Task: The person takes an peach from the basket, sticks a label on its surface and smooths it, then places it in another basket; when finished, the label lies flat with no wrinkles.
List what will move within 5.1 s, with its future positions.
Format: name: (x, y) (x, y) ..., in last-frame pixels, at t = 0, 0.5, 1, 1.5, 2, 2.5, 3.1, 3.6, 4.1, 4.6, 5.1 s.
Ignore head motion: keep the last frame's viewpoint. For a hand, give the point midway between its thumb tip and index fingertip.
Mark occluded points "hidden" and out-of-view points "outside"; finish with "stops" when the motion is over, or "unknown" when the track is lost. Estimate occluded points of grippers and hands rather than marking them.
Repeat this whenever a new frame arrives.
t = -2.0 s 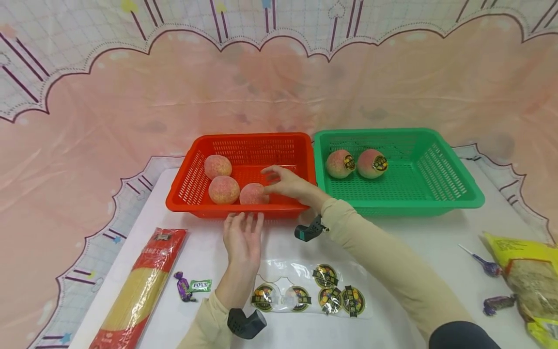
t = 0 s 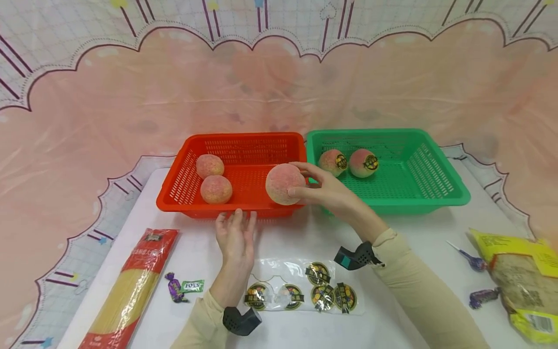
pink peach: (285, 184) (310, 202) (313, 231) stops
round black and gold label: (317, 273) (317, 273) (317, 273) (317, 273) (320, 271) (313, 269) (308, 241) (311, 238) stops
left hand: (229, 207) (228, 207) (229, 207) (260, 216) (311, 262) (308, 265) (299, 241) (300, 229) (304, 222) (306, 227) (307, 232)
right hand: (283, 177) (311, 197) (315, 227) (314, 229) (315, 226) (315, 226) (318, 222) (311, 223) (311, 226) stops

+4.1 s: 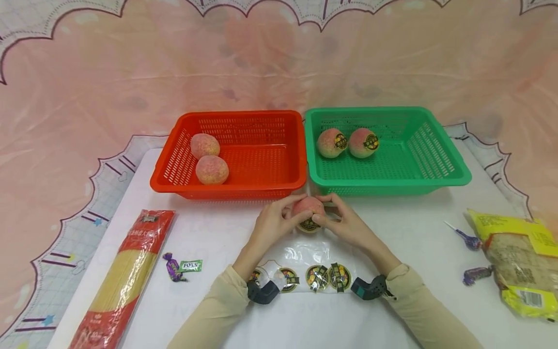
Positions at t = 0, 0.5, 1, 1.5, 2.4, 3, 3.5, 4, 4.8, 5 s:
pink peach: (309, 213) (310, 214) (310, 215) (308, 216) (307, 217) (306, 220) (315, 217) (354, 177) (396, 145) (399, 147)
round black and gold label: (309, 224) (311, 222) (312, 222) (311, 222) (312, 223) (315, 227) (325, 223) (362, 178) (407, 142) (410, 145)
left hand: (302, 205) (303, 210) (305, 216) (303, 217) (303, 212) (303, 215) (313, 210) (349, 168) (391, 135) (396, 138)
right hand: (309, 209) (312, 209) (311, 212) (311, 215) (311, 217) (322, 207) (398, 180) (440, 177) stops

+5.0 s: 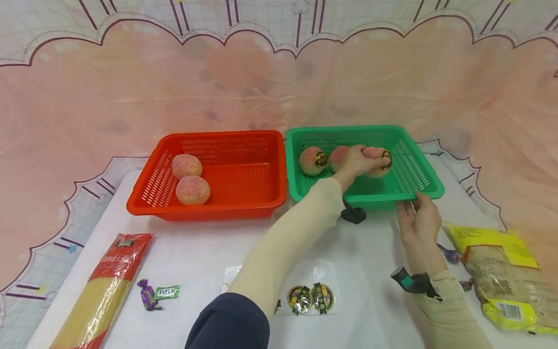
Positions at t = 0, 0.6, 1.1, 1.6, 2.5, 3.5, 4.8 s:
pink peach: (375, 162) (370, 178) stops
round black and gold label: (385, 160) (380, 176) stops
left hand: (372, 153) (366, 169) (364, 170) (340, 174) (223, 212) (192, 210) (195, 212)
right hand: (416, 190) (414, 189) (414, 188) (412, 189) (437, 197) (244, 143) (182, 186)

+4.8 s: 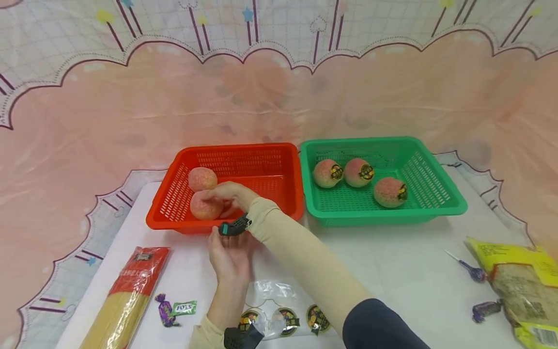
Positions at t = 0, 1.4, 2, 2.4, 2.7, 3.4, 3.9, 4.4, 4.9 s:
pink peach: (206, 205) (261, 192) (300, 232) (309, 244) (309, 245) (307, 239) stops
round black and gold label: (342, 315) (342, 315) (342, 315) (342, 315) (342, 315) (342, 315) (344, 298) (347, 294) (322, 250)
left hand: (212, 225) (212, 223) (212, 222) (228, 225) (276, 267) (281, 277) (280, 276) (282, 276) (285, 245)
right hand: (198, 198) (259, 177) (301, 218) (309, 231) (308, 233) (321, 238) (337, 299) (339, 292) (316, 254)

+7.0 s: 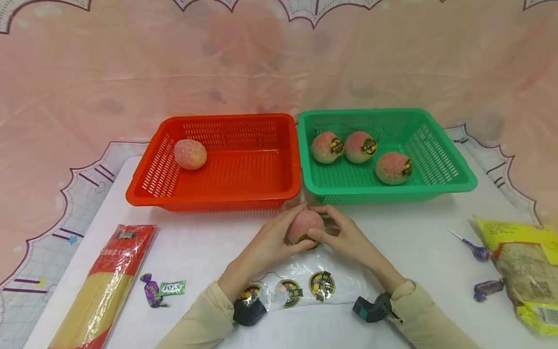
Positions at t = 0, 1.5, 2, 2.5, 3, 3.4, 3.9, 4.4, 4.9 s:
pink peach: (305, 229) (308, 236) (333, 213) (350, 146) (367, 163) (359, 174) stops
round black and gold label: (307, 241) (314, 246) (339, 224) (362, 149) (377, 166) (370, 174) stops
left hand: (305, 224) (311, 232) (332, 204) (347, 138) (364, 154) (359, 163) (363, 166) (359, 159) (314, 179)
right hand: (304, 222) (397, 190) (431, 183) stops

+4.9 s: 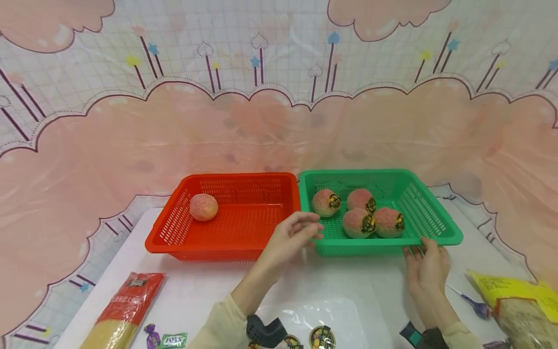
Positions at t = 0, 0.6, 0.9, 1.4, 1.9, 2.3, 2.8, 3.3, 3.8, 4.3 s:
pink peach: (203, 207) (203, 207) (203, 207) (203, 207) (203, 207) (203, 207) (204, 204) (204, 204) (203, 193) (224, 184)
left hand: (312, 222) (233, 262) (216, 252) (215, 247) (216, 246) stops
right hand: (419, 232) (452, 229) (390, 216) (297, 187) (244, 183) (223, 187) (203, 193) (197, 200) (200, 186) (223, 177)

